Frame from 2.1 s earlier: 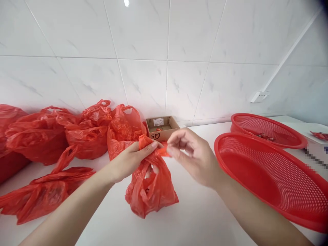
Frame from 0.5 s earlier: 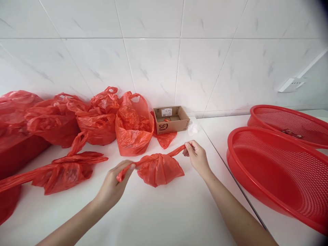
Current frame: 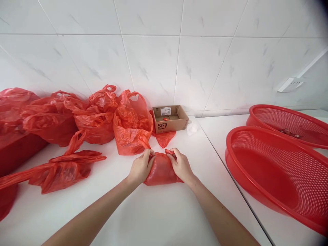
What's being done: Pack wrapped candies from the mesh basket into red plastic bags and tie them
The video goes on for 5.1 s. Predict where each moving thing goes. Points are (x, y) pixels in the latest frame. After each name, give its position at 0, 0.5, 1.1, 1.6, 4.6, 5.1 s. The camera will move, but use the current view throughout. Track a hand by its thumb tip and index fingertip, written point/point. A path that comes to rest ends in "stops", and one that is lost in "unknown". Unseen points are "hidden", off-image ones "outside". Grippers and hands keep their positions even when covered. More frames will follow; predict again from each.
red plastic bag: (161, 169) (164, 165) (166, 167) (166, 169) (63, 183) (63, 183)
left hand: (153, 156)/(153, 157) (157, 152)/(153, 151) (162, 156)/(160, 149) (151, 159)/(149, 162) (131, 101)/(128, 104) unknown
right hand: (169, 153)/(168, 155) (175, 152)/(174, 153) (175, 152)/(179, 155) (188, 146)/(195, 153) (184, 148)/(185, 153) (184, 149)/(185, 154)

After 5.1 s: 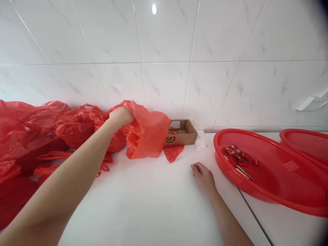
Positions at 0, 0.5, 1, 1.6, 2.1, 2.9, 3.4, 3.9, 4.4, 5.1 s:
red plastic bag: (139, 130) (134, 134) (132, 111) (179, 170) (204, 192) (170, 185) (172, 187) stops
red bag of spare bags: (145, 144) (145, 146) (148, 137) stops
crumpled red plastic bag: hidden hidden (119, 102) (139, 124) stops
right hand: (192, 165)/(193, 171) (138, 146)/(153, 127) (152, 130)/(159, 120) (218, 156)/(212, 155) (221, 184)/(220, 183) (205, 177)/(206, 171) (208, 174)/(208, 170) stops

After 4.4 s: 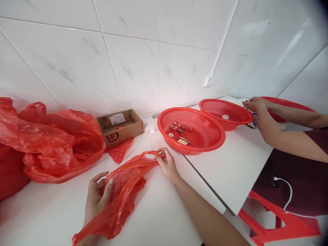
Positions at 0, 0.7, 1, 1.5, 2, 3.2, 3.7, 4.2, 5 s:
red plastic bag: (122, 193) (122, 194) (123, 193) (128, 185) (138, 194) (145, 194) (138, 197) (138, 184) (136, 192)
cream and brown snack packet: (183, 141) (183, 141) (183, 141) (183, 141) (183, 141) (177, 139) (134, 180) (128, 187) (128, 187)
red mesh basket: (191, 130) (191, 130) (191, 130) (191, 130) (191, 130) (191, 130) (191, 130) (191, 130) (188, 140)
left hand: (115, 178)/(108, 173) (112, 179)/(107, 178) (116, 183)/(109, 174) (107, 168)/(104, 161) (122, 176)/(119, 160) (103, 187)/(111, 175) (106, 196)/(102, 173) (93, 207)/(100, 178) (86, 198)/(96, 178)
right hand: (158, 157)/(157, 154) (157, 158)/(157, 154) (158, 157)/(158, 153) (139, 197)/(135, 196) (138, 174)/(132, 178) (174, 133)/(178, 135) (141, 192)/(136, 169) (166, 136)/(166, 133) (166, 139)/(166, 135)

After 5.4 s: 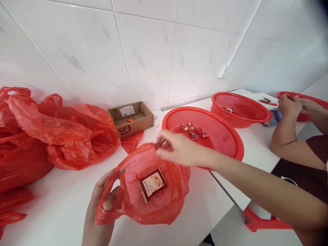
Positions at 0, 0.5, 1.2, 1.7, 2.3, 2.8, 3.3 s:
red plastic bag: (153, 186) (148, 192) (149, 193) stops
red candy with round label: (163, 146) (128, 199) stops
dark red wrapped candy: (186, 128) (186, 127) (177, 124) (150, 207) stops
flat red candy packet: hidden hidden (172, 135) (176, 131) (179, 128) (139, 197) (139, 197)
left hand: (109, 197)/(113, 172) (107, 195)/(108, 174) (109, 196)/(111, 173) (104, 204)/(107, 174) (105, 198)/(108, 173) (105, 200)/(108, 173) (104, 202)/(106, 174)
right hand: (162, 143)/(161, 139) (185, 132)/(184, 121) (176, 127)/(172, 128) (152, 143)/(149, 143) (178, 132)/(173, 130) (165, 140)/(161, 132) unknown

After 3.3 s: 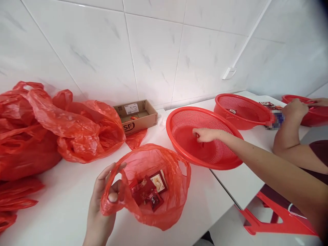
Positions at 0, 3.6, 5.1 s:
red plastic bag: (153, 187) (138, 223) (131, 181)
left hand: (114, 189)/(114, 165) (132, 169)/(118, 180) (91, 229)/(103, 228)

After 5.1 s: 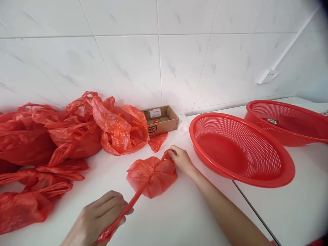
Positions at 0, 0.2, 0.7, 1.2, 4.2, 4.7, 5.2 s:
red plastic bag: (152, 176) (151, 174) (154, 168) (157, 165) (69, 171) stops
red plastic bag: hidden hidden hidden hidden (122, 140) (130, 138) (153, 139)
crumpled red plastic bag: (110, 121) (110, 121) (110, 121) (110, 121) (110, 121) (102, 126) (115, 114)
left hand: (122, 206)/(129, 209) (128, 181)/(136, 179) (139, 162)/(146, 156) (138, 163)/(146, 158) unknown
right hand: (170, 149)/(171, 154) (169, 148)/(167, 150) (166, 153)/(166, 155) (171, 152)/(171, 155) (173, 151)/(172, 152) (137, 136)/(133, 131) unknown

